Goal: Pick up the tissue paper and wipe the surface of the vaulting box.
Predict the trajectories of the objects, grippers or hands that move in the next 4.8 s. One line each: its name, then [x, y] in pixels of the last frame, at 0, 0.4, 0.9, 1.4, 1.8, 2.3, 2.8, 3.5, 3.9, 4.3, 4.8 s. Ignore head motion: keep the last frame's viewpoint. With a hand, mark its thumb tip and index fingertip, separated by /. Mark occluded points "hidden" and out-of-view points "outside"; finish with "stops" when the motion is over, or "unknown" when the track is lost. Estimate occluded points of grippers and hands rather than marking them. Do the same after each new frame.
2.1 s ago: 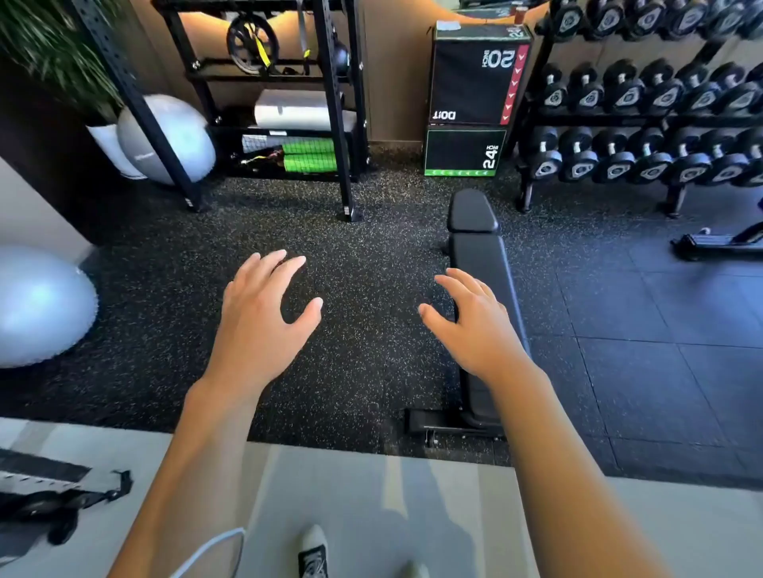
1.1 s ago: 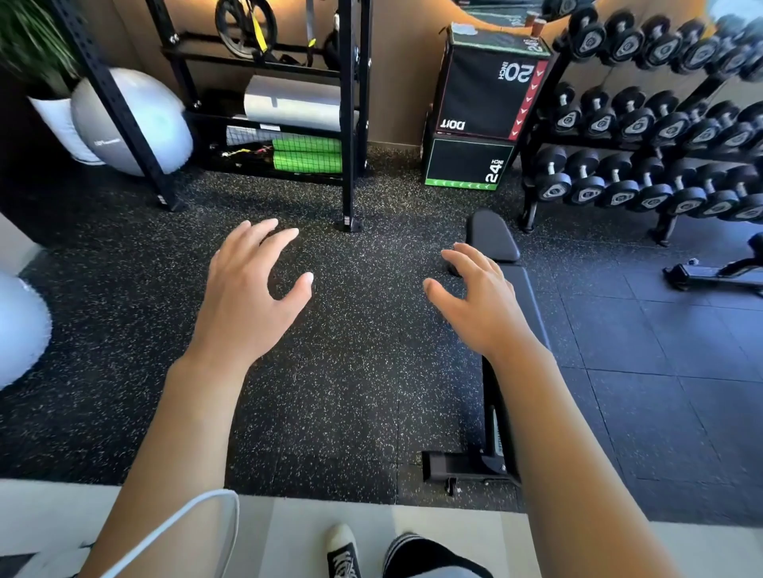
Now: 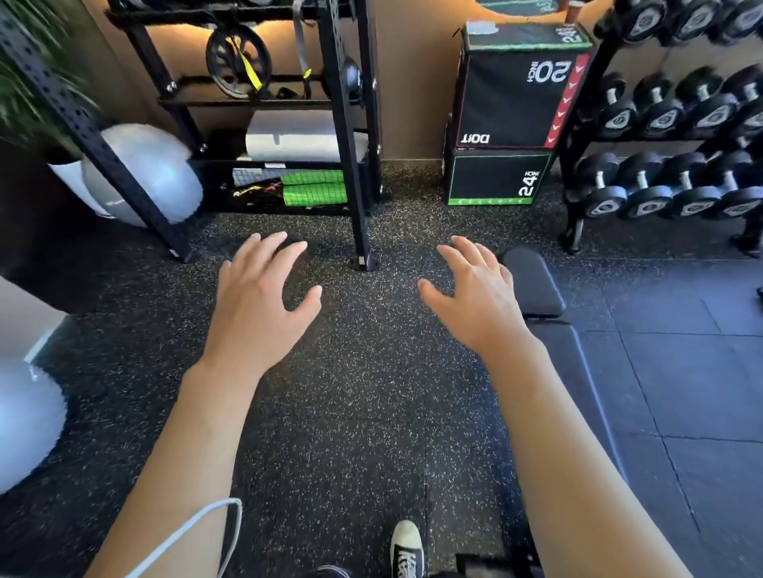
left hand: [315, 286]/[300, 245] [380, 223]/[371, 190] [408, 132]/[404, 104] [408, 93]/[405, 71] [440, 69]/[437, 49] [490, 49]/[487, 31] [497, 35]/[495, 20] [471, 3]/outside [477, 3]/outside outside [480, 3]/outside
right hand: [424, 279]/[443, 245] [458, 239]/[482, 211] [458, 148]/[483, 130] [452, 106]/[473, 94] [481, 80]/[497, 70] [528, 62]/[541, 57] [531, 44]/[544, 40] [501, 9]/[513, 6] [503, 6]/[513, 3] outside [493, 10]/[497, 9]

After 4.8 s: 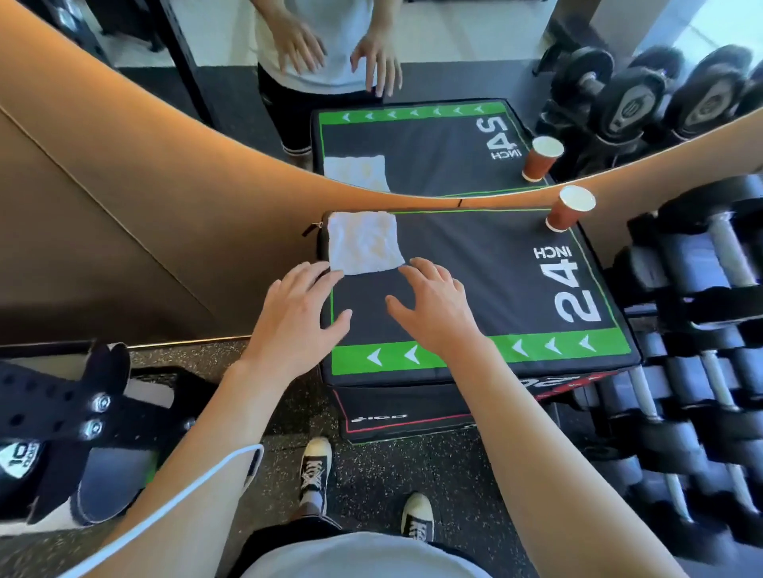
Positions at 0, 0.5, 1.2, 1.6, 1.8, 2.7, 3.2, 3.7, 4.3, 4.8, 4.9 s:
white tissue paper: [364, 242] [364, 242] [375, 274] [420, 330] [416, 329] [398, 328] [432, 329] [539, 344] [663, 467] outside outside
left hand: [345, 309]/[338, 271] [326, 282]/[330, 253] [335, 309]/[340, 278] [374, 357]/[382, 329] [375, 364]/[382, 333] [364, 351]/[370, 322] [394, 345]/[398, 314] [494, 361]/[502, 327] [581, 417]/[615, 393] outside outside
right hand: [390, 297]/[404, 269] [357, 267]/[369, 246] [384, 299]/[387, 290] [437, 352]/[442, 351] [423, 338]/[433, 322] [390, 339]/[407, 325] [436, 335]/[449, 340] [549, 354]/[561, 362] [666, 481]/[680, 493] outside outside

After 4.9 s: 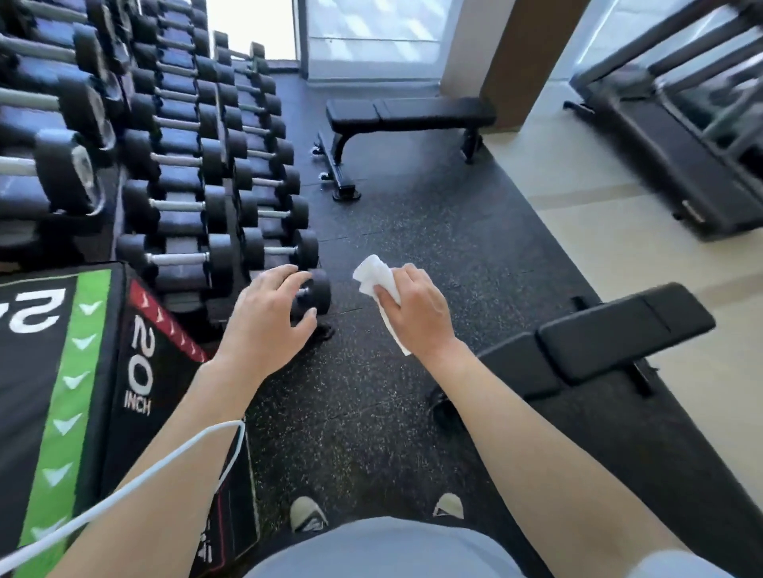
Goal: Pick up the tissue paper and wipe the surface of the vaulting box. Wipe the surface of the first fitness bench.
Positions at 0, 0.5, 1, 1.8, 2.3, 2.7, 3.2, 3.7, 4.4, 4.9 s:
white tissue paper: [377, 279] [539, 301] [603, 321] [606, 289] [601, 311] [554, 337] [497, 356] [480, 360] [488, 353] [493, 355]
left hand: [311, 310]/[306, 272] [484, 317]/[479, 279] [559, 348]/[548, 314] [565, 306]/[555, 279] [587, 356]/[568, 333] [541, 367]/[528, 347] [490, 386]/[478, 371] [484, 384]/[471, 367] [489, 392]/[472, 368] [493, 394]/[474, 367]
right hand: [380, 284]/[392, 286] [545, 307]/[550, 308] [610, 327]/[615, 330] [611, 293]/[615, 297] [609, 314]/[604, 311] [558, 340]/[554, 334] [500, 359]/[499, 354] [484, 363]/[480, 359] [491, 357]/[488, 352] [496, 359]/[498, 356]

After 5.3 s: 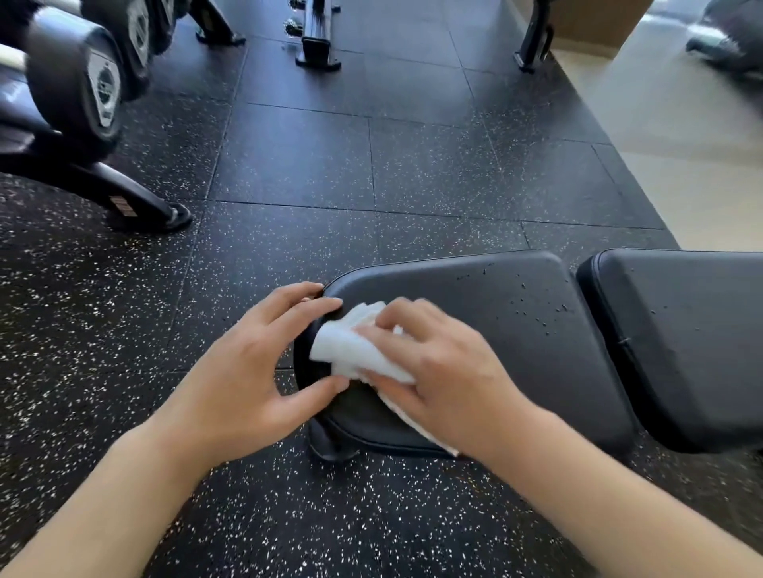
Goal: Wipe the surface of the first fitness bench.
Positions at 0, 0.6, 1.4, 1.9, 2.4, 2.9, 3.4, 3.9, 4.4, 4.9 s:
white tissue paper: [355, 346] [406, 251] [298, 327] [331, 379] [350, 358] [404, 315] [427, 283] [472, 290] [467, 260] [472, 303]
left hand: [343, 383]/[340, 303] [329, 374]/[323, 301] [317, 425]/[312, 326] [323, 426]/[308, 306] [326, 349]/[336, 298] [389, 340]/[391, 305] [415, 350]/[413, 306] [453, 347]/[454, 315] [451, 349]/[455, 318] [434, 342]/[436, 326]
right hand: [367, 367]/[369, 338] [406, 257]/[416, 257] [305, 349]/[306, 325] [343, 400]/[333, 366] [363, 385]/[362, 354] [403, 335]/[422, 334] [431, 301]/[445, 303] [477, 308]/[491, 306] [473, 263]/[480, 276] [481, 323]/[498, 319]

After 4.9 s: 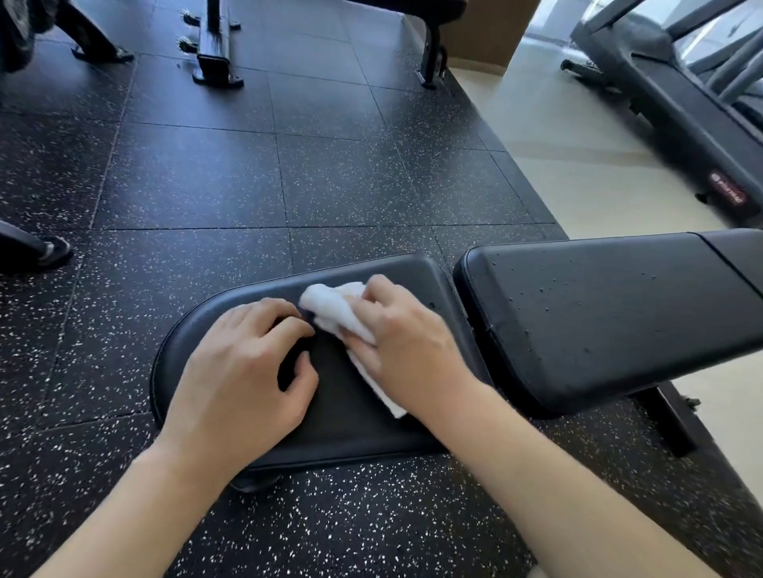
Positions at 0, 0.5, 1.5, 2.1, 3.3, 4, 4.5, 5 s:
white tissue paper: [337, 311] [360, 341] [331, 361] [470, 343] [400, 287] [262, 355] [379, 238] [367, 243]
left hand: [300, 355]/[305, 338] [309, 366]/[322, 335] [290, 359]/[308, 336] [332, 379]/[343, 344] [239, 350]/[259, 325] [221, 358]/[237, 316] [257, 365]/[272, 342] [240, 356]/[263, 346]
right hand: [348, 330]/[365, 323] [372, 361]/[385, 352] [346, 384]/[346, 357] [470, 354]/[486, 374] [398, 296]/[405, 288] [276, 370]/[292, 352] [373, 239]/[393, 261] [364, 239]/[394, 260]

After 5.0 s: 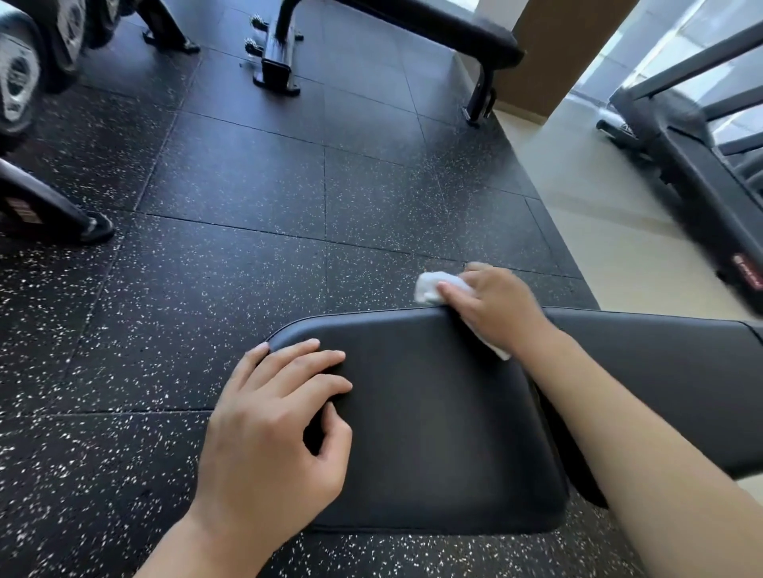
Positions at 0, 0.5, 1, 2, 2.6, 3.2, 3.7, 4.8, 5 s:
white tissue paper: [441, 288] [286, 306] [358, 297] [251, 320] [255, 308] [369, 294] [456, 313] [321, 293] [417, 288]
left hand: [327, 400]/[347, 391] [319, 399]/[340, 395] [320, 400]/[338, 400] [265, 436]/[247, 342] [240, 477]/[226, 367] [321, 389]/[299, 319] [322, 393]/[292, 334] [318, 373]/[280, 329] [319, 370]/[281, 328]
right hand: [440, 284]/[466, 310] [288, 294]/[334, 316] [359, 288]/[394, 313] [253, 316]/[296, 336] [259, 312]/[278, 325] [375, 296]/[390, 319] [470, 328]/[474, 322] [331, 289]/[348, 307] [423, 287]/[449, 303]

